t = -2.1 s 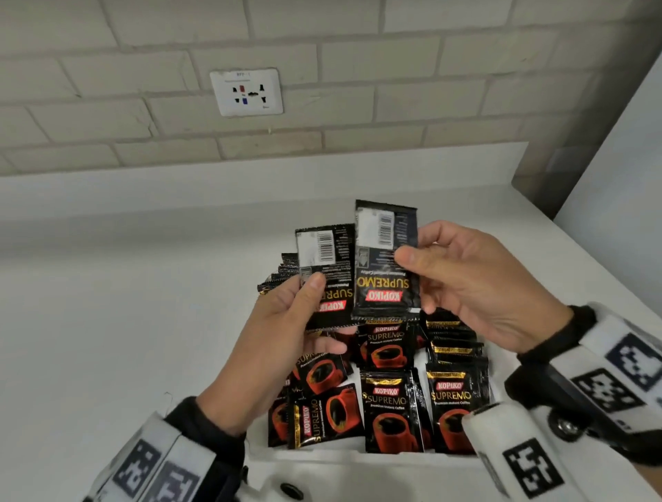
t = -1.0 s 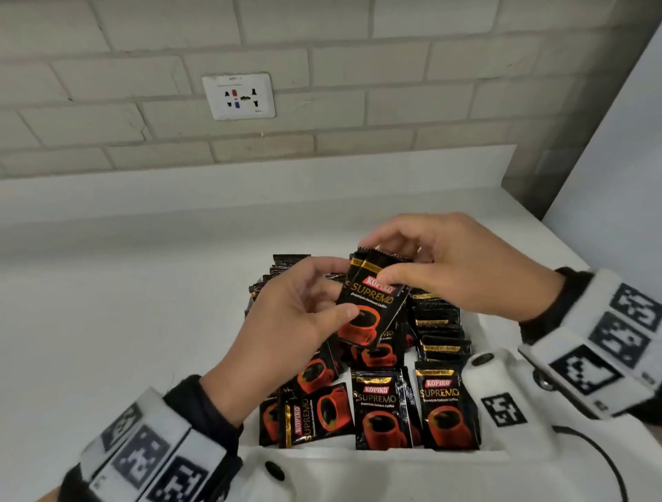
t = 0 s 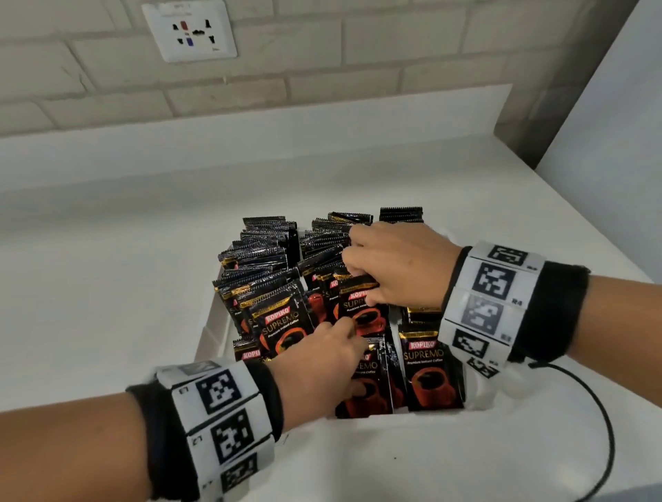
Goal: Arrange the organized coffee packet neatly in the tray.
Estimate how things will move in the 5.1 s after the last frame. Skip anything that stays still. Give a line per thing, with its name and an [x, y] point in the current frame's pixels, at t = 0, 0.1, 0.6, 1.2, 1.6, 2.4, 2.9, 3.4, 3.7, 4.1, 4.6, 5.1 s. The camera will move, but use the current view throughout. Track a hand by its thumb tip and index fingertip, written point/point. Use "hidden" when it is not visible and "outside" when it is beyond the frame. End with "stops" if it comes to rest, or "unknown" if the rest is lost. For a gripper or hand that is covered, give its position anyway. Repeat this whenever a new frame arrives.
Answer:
black Kopiko coffee packet: [367, 381] [368, 379] [368, 376] [359, 368] [366, 311] [370, 335] [363, 348] [363, 339] [362, 383] stops
left hand: [366, 388]/[365, 342] [368, 387]/[369, 335] [378, 388]/[371, 318] [366, 345]/[373, 339] [367, 290]/[362, 267] [378, 350]/[362, 310] [355, 324]/[339, 319] [354, 314]/[344, 294] [314, 320]/[319, 292] [276, 388]/[267, 370] [264, 397]/[267, 364] [275, 395]/[269, 345]
right hand: [352, 294]/[349, 271] [353, 285]/[354, 267] [356, 279]/[368, 267] [352, 269]/[359, 263] [369, 291]/[366, 267] [359, 323]/[375, 305] [358, 335]/[376, 322] [371, 330]/[358, 283] [377, 301]/[373, 280] [326, 379]/[307, 387] [326, 384]/[308, 385] [318, 383]/[296, 407]

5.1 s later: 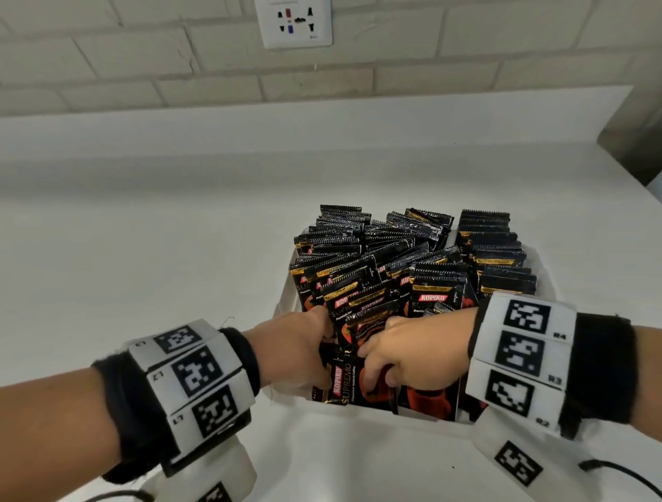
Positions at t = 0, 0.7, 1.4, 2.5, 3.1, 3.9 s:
black Kopiko coffee packet: [357, 381] [346, 385] [385, 287] [381, 338] [339, 333] [332, 345]
black Kopiko coffee packet: hidden hidden [358, 238] [358, 320] hidden hidden
left hand: [337, 376]/[333, 328] [318, 360]/[313, 320] [339, 283]/[324, 210] [356, 338]/[385, 326] [339, 347]/[312, 259] [336, 341]/[303, 253]
right hand: [380, 374]/[354, 392] [372, 360]/[352, 384] [382, 309]/[380, 243] [382, 311]/[361, 290] [334, 295]/[336, 276] [362, 292]/[381, 291]

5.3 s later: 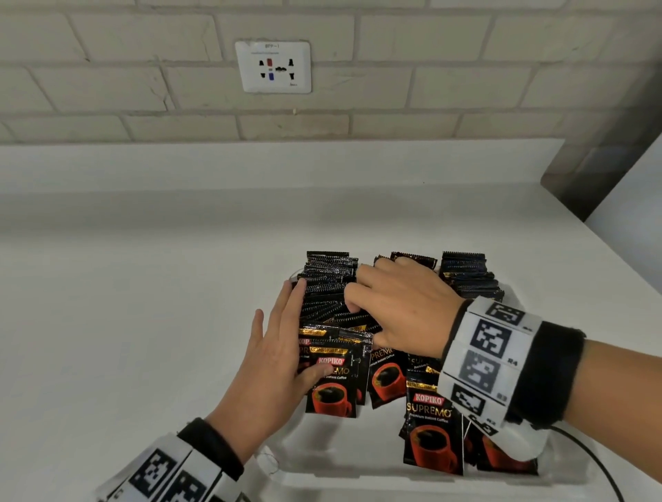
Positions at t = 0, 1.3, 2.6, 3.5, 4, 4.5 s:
black Kopiko coffee packet: [332, 380] [348, 390] [351, 386] [357, 389] [351, 386] [347, 389]
stack of black coffee packets: [405, 260] [405, 260] [396, 315] [388, 291] [407, 276] [407, 276]
left hand: [333, 360]/[316, 279] [347, 366]/[313, 286] [359, 370]/[327, 291] [379, 375]/[341, 280] [355, 372]/[333, 280] [347, 378]/[334, 283]
right hand: [356, 332]/[337, 298] [326, 310]/[323, 301] [375, 302]/[380, 289] [371, 286]/[370, 267] [353, 307]/[357, 280] [357, 319]/[367, 303]

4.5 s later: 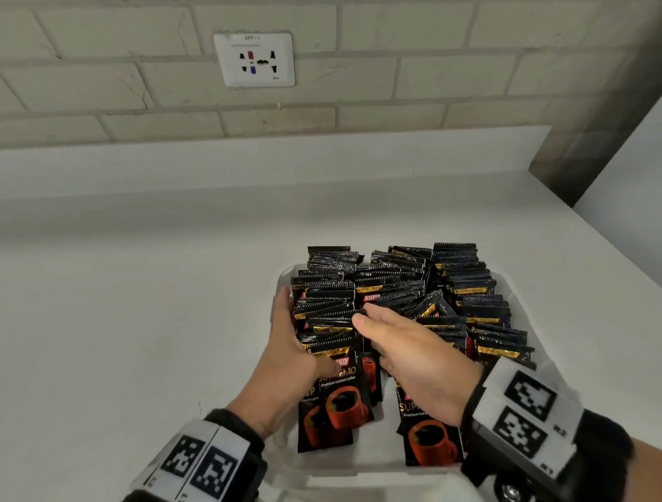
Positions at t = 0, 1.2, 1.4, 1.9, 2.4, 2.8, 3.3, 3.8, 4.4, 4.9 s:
black Kopiko coffee packet: [342, 386] [339, 397] [342, 400] [348, 424] hidden hidden hidden hidden hidden hidden
black Kopiko coffee packet: hidden [364, 334] [346, 301] [359, 367] [362, 419] [355, 415] [347, 403] [350, 404] [340, 419] [341, 423]
row of black coffee packets: [327, 305] [324, 307] [322, 326] [325, 307] [322, 311] [328, 310] [324, 309] [328, 310] [332, 317] [327, 314]
left hand: [342, 375]/[325, 280] [357, 369]/[322, 281] [361, 375]/[332, 276] [340, 366]/[328, 301] [352, 413]/[318, 317] [377, 425]/[333, 300] [329, 391]/[323, 309] [341, 389]/[331, 307] [342, 373]/[333, 298] [292, 272]/[339, 281]
right hand: [349, 315]/[360, 299] [373, 306]/[339, 255] [384, 271]/[353, 232] [376, 393]/[374, 378] [369, 383]/[364, 379] [360, 395]/[349, 370] [348, 407]/[326, 373] [355, 404]/[322, 354] [346, 399]/[346, 308] [351, 320]/[353, 263]

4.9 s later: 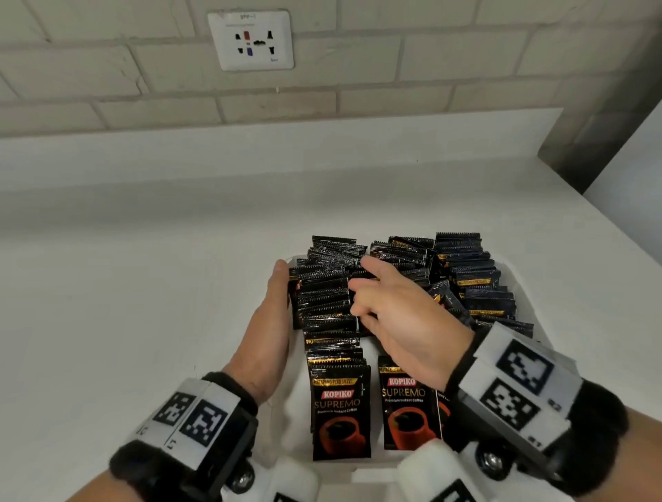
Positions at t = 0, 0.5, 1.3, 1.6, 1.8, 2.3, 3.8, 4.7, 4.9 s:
row of black coffee packets: [327, 305] [329, 304] [328, 305] [322, 302] [321, 301] [319, 302] [397, 270] stops
left hand: [291, 262]/[339, 271] [294, 258]/[334, 262] [294, 232]/[326, 243] [301, 232]/[340, 250] [306, 234]/[343, 261] [300, 231]/[345, 252] [290, 252]/[336, 260] [419, 296]/[381, 249] [421, 302]/[390, 250]
right hand: [351, 311]/[354, 253] [342, 291]/[355, 261] [366, 210]/[355, 215] [361, 248]/[367, 233] [354, 249]/[355, 246] [348, 214]/[336, 207] [374, 265]/[347, 274] [411, 250]/[399, 238] [417, 249]/[410, 242]

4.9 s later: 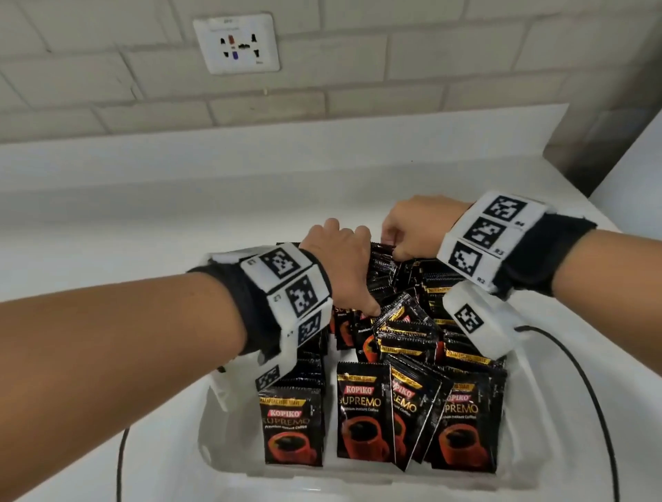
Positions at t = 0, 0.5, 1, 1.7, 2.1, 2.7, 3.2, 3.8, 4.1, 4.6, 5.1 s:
stack of black coffee packets: [383, 272] [384, 278] [390, 292] [381, 290] [369, 280] [364, 261] [367, 280] stops
black Kopiko coffee packet: [397, 316] [397, 316] [397, 316] [397, 316] [397, 316] [397, 316] [397, 316] [400, 345] [403, 353] [389, 359] [409, 347]
left hand: [388, 308]/[359, 255] [352, 323]/[379, 231] [363, 327]/[383, 225] [368, 325]/[345, 239] [368, 320]/[333, 243] [367, 292]/[352, 257] [367, 276]/[342, 221] [374, 373]/[381, 339] [382, 351]/[367, 329] [373, 324]/[372, 312] [385, 414]/[399, 351]
right hand: [389, 254]/[384, 246] [390, 258]/[381, 248] [392, 312]/[378, 272] [388, 333]/[369, 271] [375, 322]/[369, 268] [370, 285]/[362, 247] [401, 272]/[377, 230] [402, 314]/[382, 276] [399, 314]/[382, 299] [400, 321]/[386, 310] [403, 316]/[387, 299]

